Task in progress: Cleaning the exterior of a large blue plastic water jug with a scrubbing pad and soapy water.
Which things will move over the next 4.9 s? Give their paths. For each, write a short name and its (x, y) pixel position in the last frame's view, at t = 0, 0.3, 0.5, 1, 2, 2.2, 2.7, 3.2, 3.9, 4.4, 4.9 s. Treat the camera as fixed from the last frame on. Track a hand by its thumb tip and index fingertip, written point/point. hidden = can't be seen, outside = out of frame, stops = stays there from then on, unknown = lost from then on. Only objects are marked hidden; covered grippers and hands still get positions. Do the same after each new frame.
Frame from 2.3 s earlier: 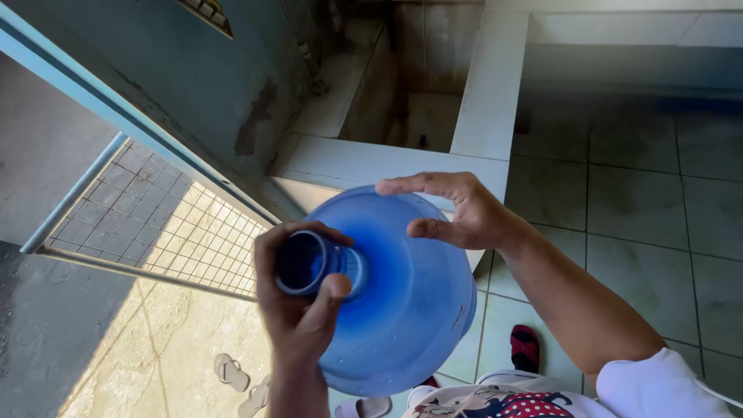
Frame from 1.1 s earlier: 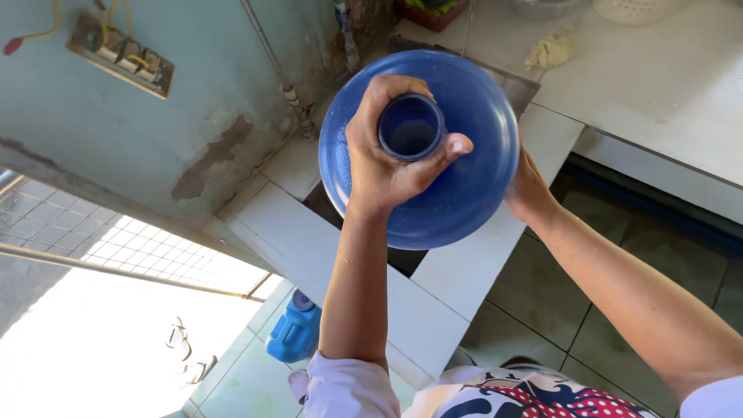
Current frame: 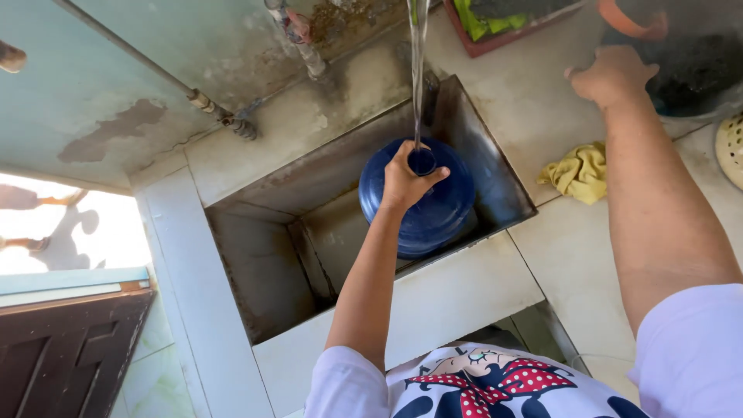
large blue plastic water jug: (420, 197) (414, 197) (417, 196) (421, 199) (420, 197) (418, 199) (422, 200) (422, 201) (417, 198) (406, 208) (418, 220)
steel wool scrubbing pad: hidden hidden hidden hidden (585, 81) (580, 85) (590, 86) (611, 76) (501, 116) (390, 223) (377, 220)
round gray basin: (679, 52) (609, 56) (582, 64) (608, 76) stops
left hand: (447, 170)/(424, 152) (437, 165)/(415, 154) (428, 171)/(408, 161) (414, 182)/(392, 177) (409, 184)/(388, 176) (406, 185)/(387, 177) (403, 186)/(384, 180) (406, 189)/(388, 180) (404, 180)/(384, 175) (356, 187)/(342, 199) (352, 218)/(341, 221)
right hand: (566, 67)/(596, 46) (513, 92)/(542, 58) (523, 84)/(526, 55) (614, 76)/(626, 50) (576, 101)/(587, 56) (592, 96)/(592, 66) (609, 100)/(596, 67) (611, 93)/(614, 62) (513, 120)/(519, 88) (398, 229)/(378, 208) (380, 232)/(369, 221)

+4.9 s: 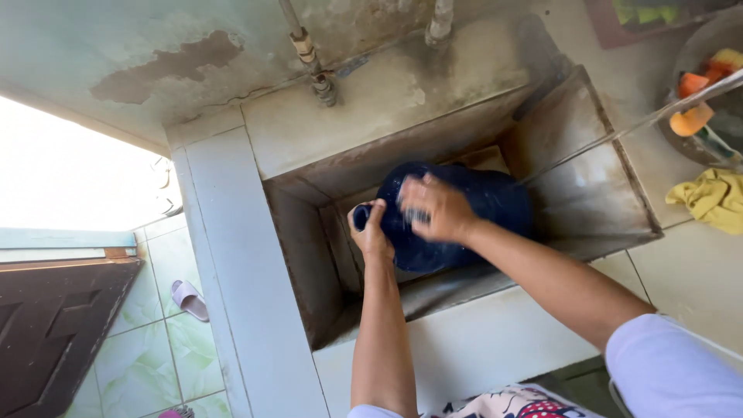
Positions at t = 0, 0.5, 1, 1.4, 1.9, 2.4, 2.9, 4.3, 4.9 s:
large blue plastic water jug: (450, 216) (450, 221) (429, 226) (419, 233) (419, 226) (416, 229) (416, 227) (431, 220) (429, 218)
steel wool scrubbing pad: (414, 209) (416, 191) (427, 176) (375, 193) (389, 178) (378, 185) (391, 180) (494, 177) (405, 202)
left hand: (382, 202)/(367, 203) (400, 213)/(381, 204) (352, 215)/(342, 213) (321, 218)/(328, 223) (332, 215)/(327, 213) (322, 214)/(323, 217) (333, 205)/(326, 209) (348, 206)/(341, 204) (355, 197)/(342, 201)
right hand: (415, 222)/(406, 209) (409, 194)/(409, 179) (414, 178)/(421, 170) (368, 198)/(380, 178) (374, 181)/(384, 167) (366, 187)/(377, 170) (382, 182)/(395, 165) (479, 180)/(493, 173) (409, 221)/(395, 203)

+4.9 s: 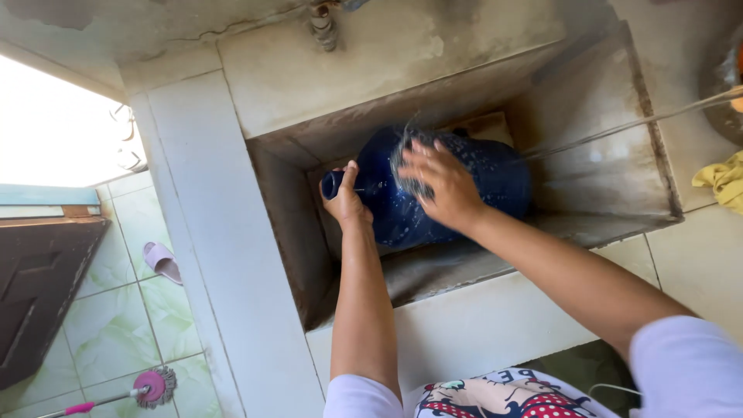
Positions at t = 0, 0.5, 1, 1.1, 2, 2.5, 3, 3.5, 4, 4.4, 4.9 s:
large blue plastic water jug: (434, 188) (439, 183) (445, 186) (448, 190) (453, 195) (432, 206) (442, 201) (436, 200) (433, 198) (450, 153) (472, 134)
steel wool scrubbing pad: (412, 172) (448, 185) (456, 173) (461, 176) (482, 162) (456, 176) (401, 171) (413, 163) (535, 184) (559, 109) (543, 115)
left hand: (353, 164)/(339, 169) (395, 164)/(374, 161) (385, 163)/(369, 163) (390, 168)/(374, 169) (410, 173)/(391, 170) (347, 187)/(339, 192) (343, 190)/(349, 194) (324, 191)/(338, 204) (308, 215)/(332, 226) (336, 179)/(358, 173) (355, 184)/(376, 181)
right hand: (415, 193)/(401, 173) (462, 205)/(440, 194) (458, 196)/(445, 178) (464, 191)/(452, 176) (479, 171)/(472, 157) (447, 192)/(444, 174) (392, 174)/(403, 155) (402, 165)/(413, 150) (515, 158)/(517, 153) (530, 114)/(557, 97) (511, 142)/(542, 98)

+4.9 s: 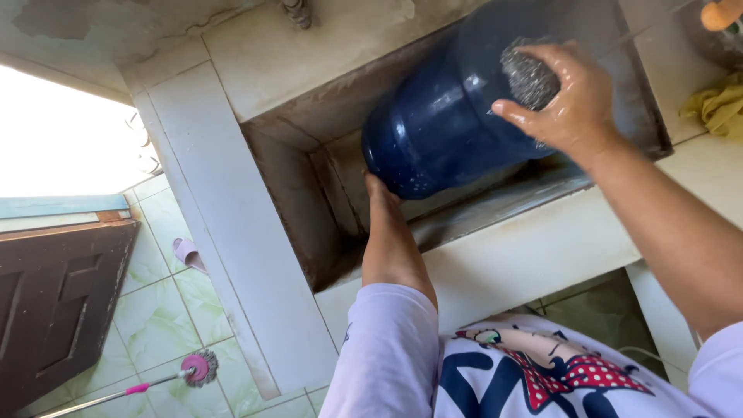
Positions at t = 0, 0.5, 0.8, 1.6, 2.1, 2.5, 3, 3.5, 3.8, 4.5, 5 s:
large blue plastic water jug: (470, 107) (445, 141) (436, 152) (455, 141) (435, 147) (441, 138) (437, 132) (442, 127) (438, 137) (455, 143) (453, 140)
steel wool scrubbing pad: (529, 75) (431, 128) (450, 111) (542, 104) (543, 123) outside (654, 23) outside (482, 130) (455, 143) (503, 94)
left hand: (363, 169)/(384, 165) (349, 137)/(377, 137) (399, 116)/(369, 89) (426, 124)/(377, 107) (404, 131)/(363, 113) (414, 121)/(403, 92) (422, 106)/(397, 79) (426, 97)/(411, 72) (431, 102)/(424, 79) (446, 93)/(454, 69) (445, 77)/(445, 45)
right hand: (500, 107)/(528, 58) (419, 140)/(423, 103) (443, 108)/(449, 90) (521, 111)/(535, 92) (533, 125)/(553, 102) outside (663, 32)/(663, 6) (738, 15)/outside (459, 157)/(477, 115) (445, 149)/(457, 122) (474, 111)/(494, 83)

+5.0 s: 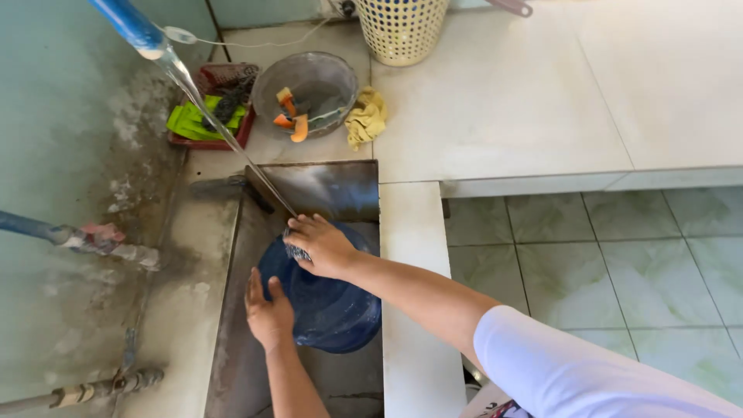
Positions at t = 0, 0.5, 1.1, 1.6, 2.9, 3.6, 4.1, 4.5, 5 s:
large blue plastic water jug: (322, 287) (327, 282) (328, 297) (333, 288) (335, 304) (330, 311) (328, 330) (316, 301) (311, 307)
steel wool scrubbing pad: (297, 247) (296, 275) (323, 304) (326, 292) (301, 264) (277, 258) (273, 284) (281, 307) (304, 336)
left hand: (269, 279)/(248, 270) (266, 272)/(260, 257) (259, 294)/(261, 282) (275, 284)/(262, 278) (272, 302)/(264, 294) (268, 342)/(250, 342) (292, 335)/(263, 346) (275, 332)/(250, 337) (264, 343)/(234, 332)
right hand: (300, 270)/(286, 252) (293, 283)/(281, 261) (330, 320)/(313, 310) (327, 301)/(322, 294) (293, 271)/(296, 254) (264, 270)/(271, 256) (268, 296)/(270, 277) (288, 312)/(276, 305) (310, 337)/(291, 330)

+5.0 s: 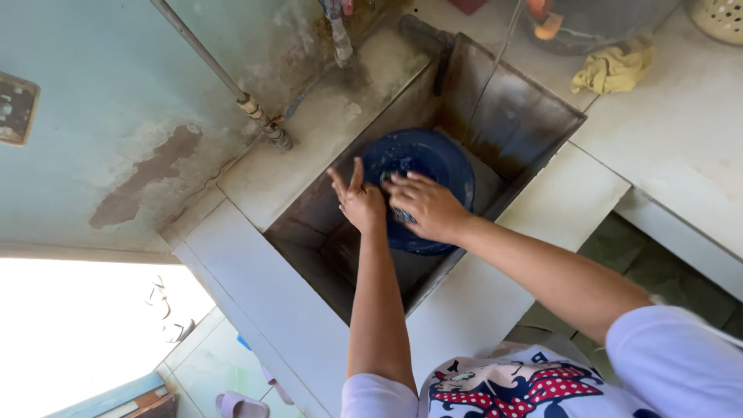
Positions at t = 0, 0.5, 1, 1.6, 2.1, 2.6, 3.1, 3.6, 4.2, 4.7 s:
large blue plastic water jug: (416, 189) (434, 181) (438, 187) (443, 185) (444, 191) (448, 186) (447, 183) stops
steel wool scrubbing pad: (401, 206) (417, 204) (423, 209) (442, 201) (438, 133) (420, 168) (449, 200) (447, 200) (410, 193) (410, 185)
left hand: (362, 183)/(349, 155) (379, 165)/(372, 149) (387, 163)/(381, 148) (391, 160)/(386, 145) (390, 156)/(389, 142) (391, 147)/(391, 138) (405, 153)/(390, 137) (392, 152)/(387, 139) stops
right hand: (404, 211)/(396, 193) (417, 212)/(415, 195) (420, 218)/(418, 198) (438, 216)/(438, 200) (437, 147)/(429, 127) (424, 177)/(413, 164) (454, 215)/(440, 196) (455, 213)/(438, 197) (414, 199)/(400, 182) (416, 197)/(400, 178)

